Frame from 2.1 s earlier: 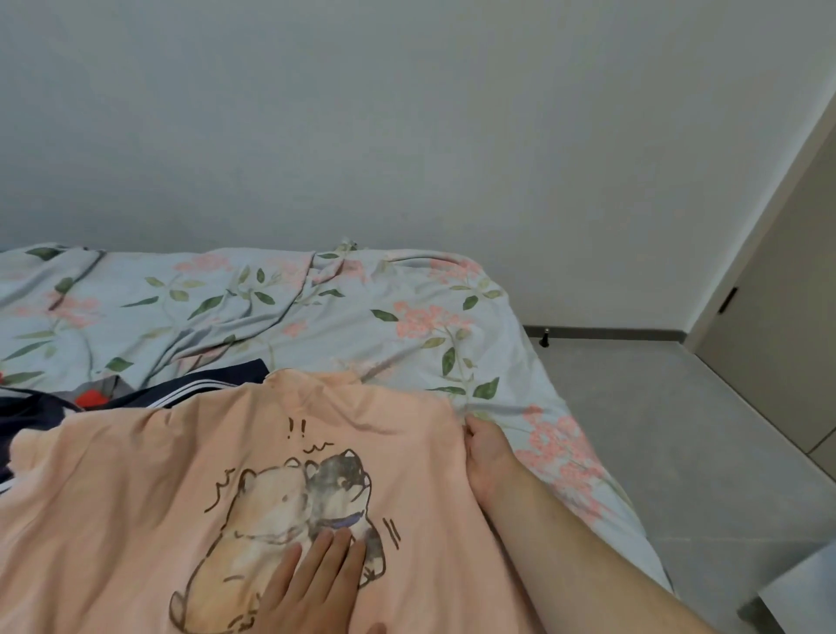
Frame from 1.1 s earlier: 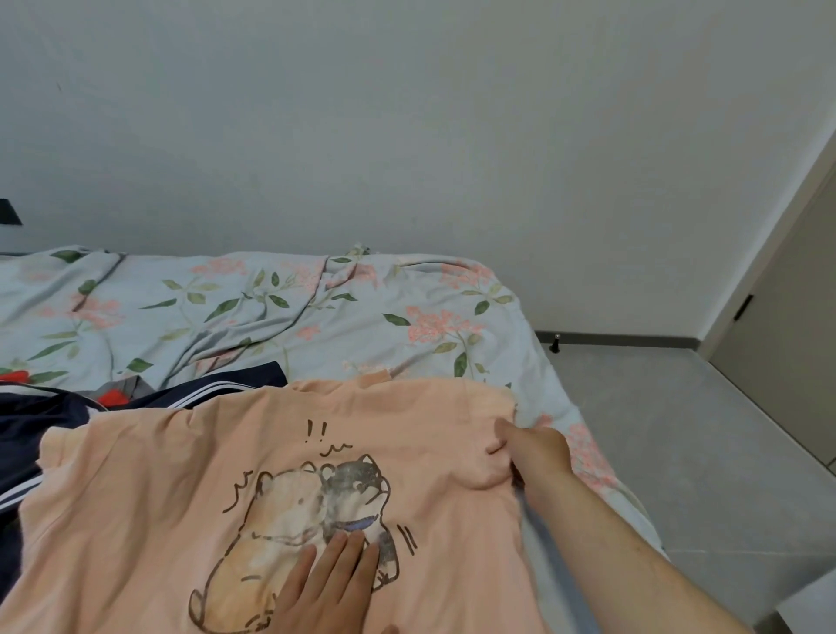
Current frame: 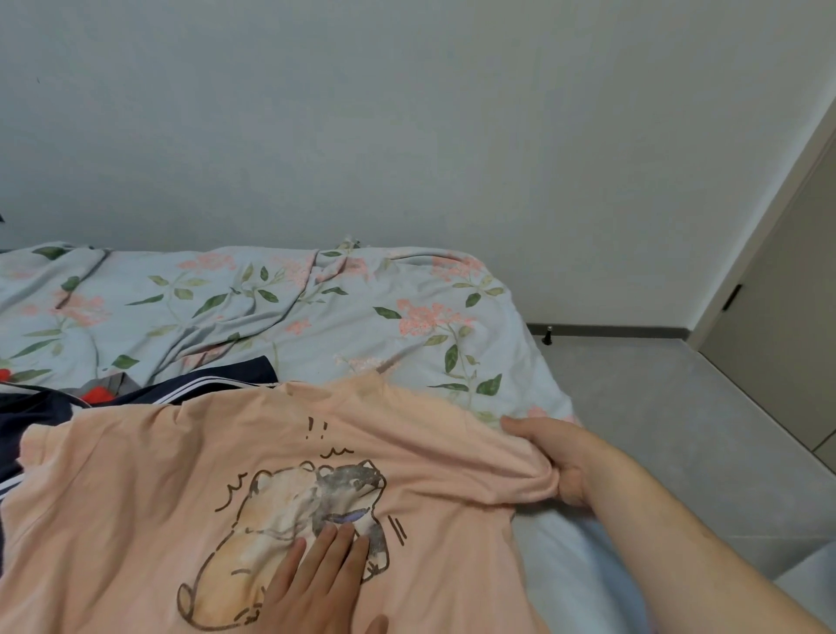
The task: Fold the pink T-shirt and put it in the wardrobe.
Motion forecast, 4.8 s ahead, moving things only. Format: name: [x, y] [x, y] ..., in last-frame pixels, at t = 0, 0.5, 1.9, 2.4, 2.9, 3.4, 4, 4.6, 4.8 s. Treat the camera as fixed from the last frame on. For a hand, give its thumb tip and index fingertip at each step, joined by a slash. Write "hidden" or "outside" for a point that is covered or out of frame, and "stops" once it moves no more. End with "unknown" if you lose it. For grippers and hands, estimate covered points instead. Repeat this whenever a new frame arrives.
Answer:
pink T-shirt: [274, 536] [278, 530] [276, 542] [302, 528] [286, 527] [260, 567] [272, 575] [266, 571] [264, 570]
left hand: [387, 582]/[363, 532] [368, 571]/[350, 562] [456, 519]/[439, 469] [467, 467]/[438, 417] [422, 448]/[396, 407] [377, 488]/[376, 452] [130, 602]/[107, 554] [51, 501]/[36, 556] [91, 494]/[89, 529]
right hand: [496, 424]/[494, 430] [518, 366]/[517, 361] [543, 458]/[540, 449] [513, 424]/[501, 388] [450, 478]/[446, 446] [427, 513]/[440, 454] [394, 492]/[411, 458] [117, 616]/[164, 542] [127, 617]/[172, 557]

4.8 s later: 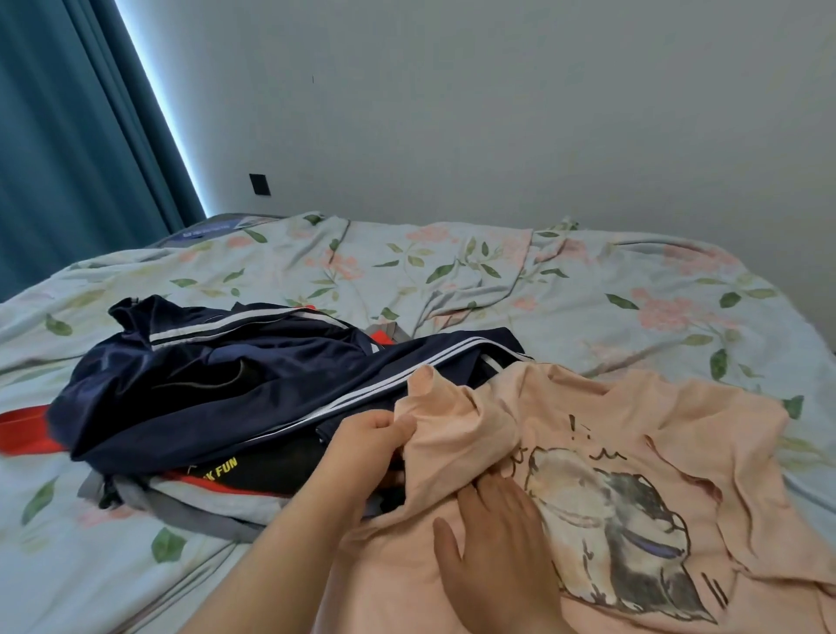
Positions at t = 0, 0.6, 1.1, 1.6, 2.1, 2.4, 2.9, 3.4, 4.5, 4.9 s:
pink T-shirt: [572, 536] [565, 529] [567, 524] [562, 515] [560, 510] [559, 514] [558, 512] [567, 515] stops
left hand: [413, 419]/[415, 447] [302, 472]/[318, 496] [386, 475]/[352, 464] [367, 345]/[366, 335] [322, 352]/[285, 351] [364, 417]/[324, 449] [289, 435]/[299, 443] [471, 405]/[475, 407] [430, 419]/[416, 376] [426, 422]/[417, 401]
right hand: [440, 532]/[456, 491] [435, 545]/[460, 482] [441, 536]/[466, 489] [440, 532]/[463, 486] [432, 557]/[461, 495] [437, 542]/[460, 491] [434, 545]/[459, 493] [437, 532]/[460, 484] [701, 414]/[707, 395] [725, 432]/[722, 442]

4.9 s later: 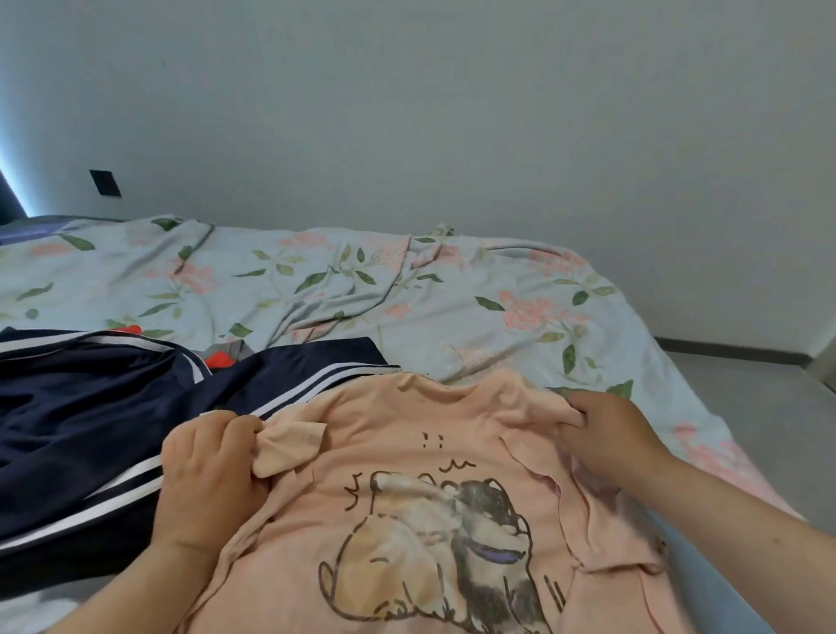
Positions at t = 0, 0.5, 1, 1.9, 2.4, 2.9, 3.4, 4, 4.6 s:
pink T-shirt: [425, 536] outside outside outside outside outside outside outside outside
left hand: [262, 456]/[253, 432] [289, 565]/[264, 549] outside outside outside [189, 515]/[180, 531] [205, 497]/[201, 516] outside outside
right hand: [567, 424]/[564, 435] [632, 589]/[625, 617] outside outside [763, 631]/outside [667, 511]/[671, 517] [637, 577]/[646, 548] outside outside

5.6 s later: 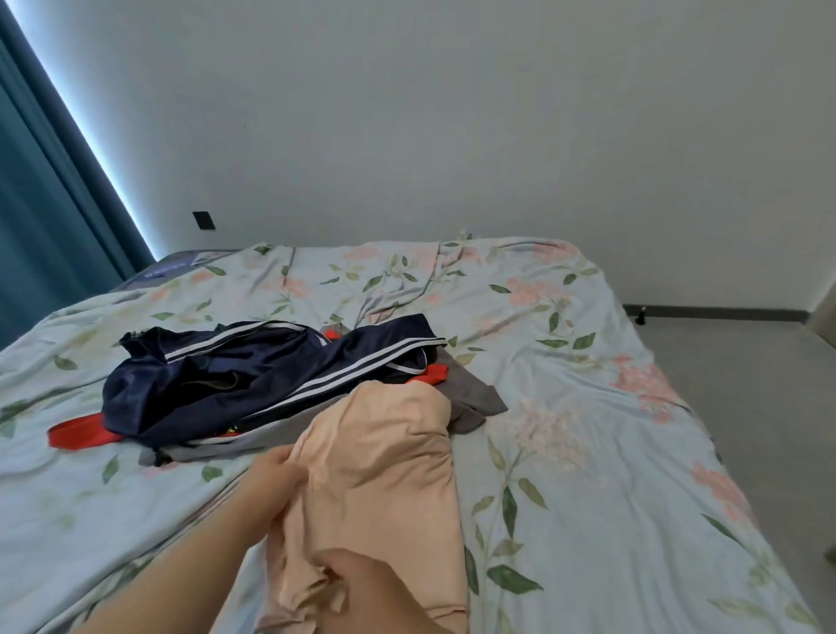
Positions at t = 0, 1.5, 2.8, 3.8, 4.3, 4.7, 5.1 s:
pink T-shirt: [376, 503] [533, 599] [536, 497] [566, 551] [587, 567] outside [594, 617]
left hand: [302, 483]/[318, 468] [387, 467]/[364, 488] [502, 406]/[474, 388] [470, 618]/[457, 628] outside/[476, 569] outside [500, 526]/[493, 540]
right hand: [320, 572]/[315, 543] [750, 413]/[766, 500] [594, 416]/[607, 431] outside outside outside [726, 548]/[772, 605]

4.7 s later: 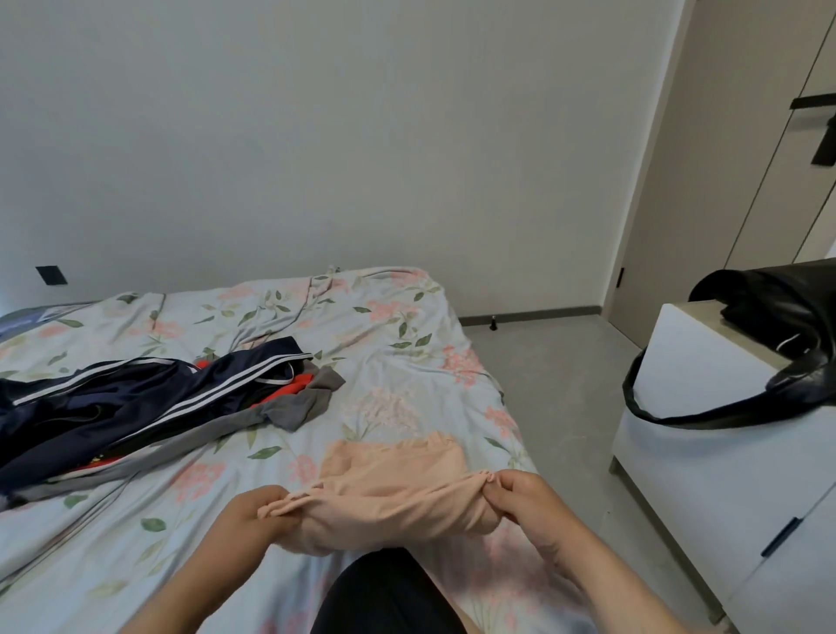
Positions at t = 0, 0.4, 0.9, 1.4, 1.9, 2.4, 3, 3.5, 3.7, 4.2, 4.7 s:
pink T-shirt: [392, 499] [393, 505] [393, 504] [395, 504] [431, 461] [522, 429] [560, 327] [630, 221] [647, 174] [665, 113] [669, 125]
left hand: [300, 523]/[286, 534] [331, 464]/[328, 476] [373, 501]/[366, 462] [356, 508]/[318, 508] [374, 456]/[373, 446] [474, 417]/[471, 413] [522, 309]/[517, 317] [586, 199]/[575, 215] [601, 147]/[589, 169] [621, 77]/[610, 104] [622, 126]/[620, 128]
right hand: [483, 486]/[485, 507] [474, 443]/[490, 465] [414, 503]/[420, 469] [446, 500]/[476, 495] [494, 461]/[502, 433] [592, 415]/[595, 392] [612, 327]/[611, 314] [691, 223]/[681, 214] [712, 178]/[702, 169] [736, 122]/[731, 117] [746, 120]/[750, 112]

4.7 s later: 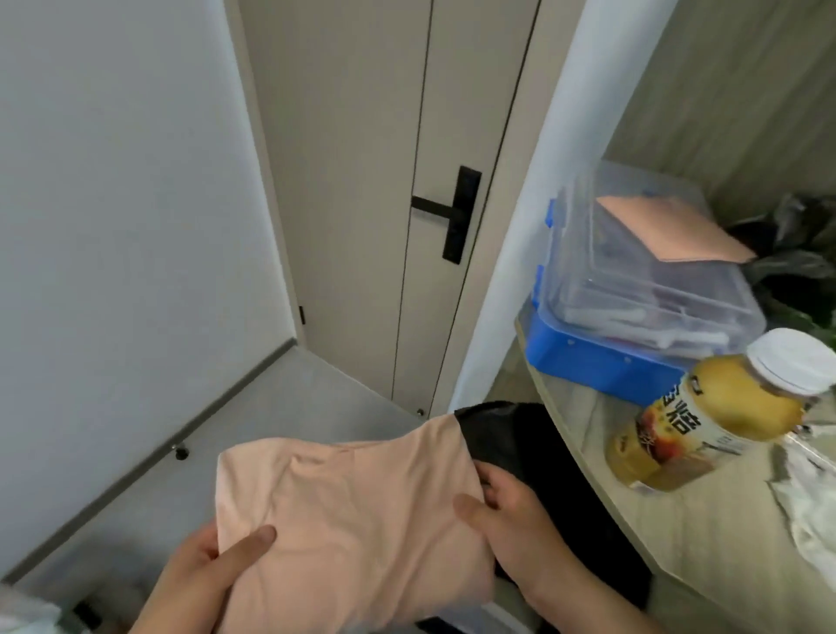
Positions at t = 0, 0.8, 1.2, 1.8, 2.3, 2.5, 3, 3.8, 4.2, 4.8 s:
pink T-shirt: [355, 529] [515, 578] outside hidden hidden hidden hidden hidden hidden hidden
left hand: [269, 529]/[269, 532] [474, 530]/[466, 503] outside outside unknown
right hand: [456, 503]/[451, 472] outside/[628, 607] outside unknown

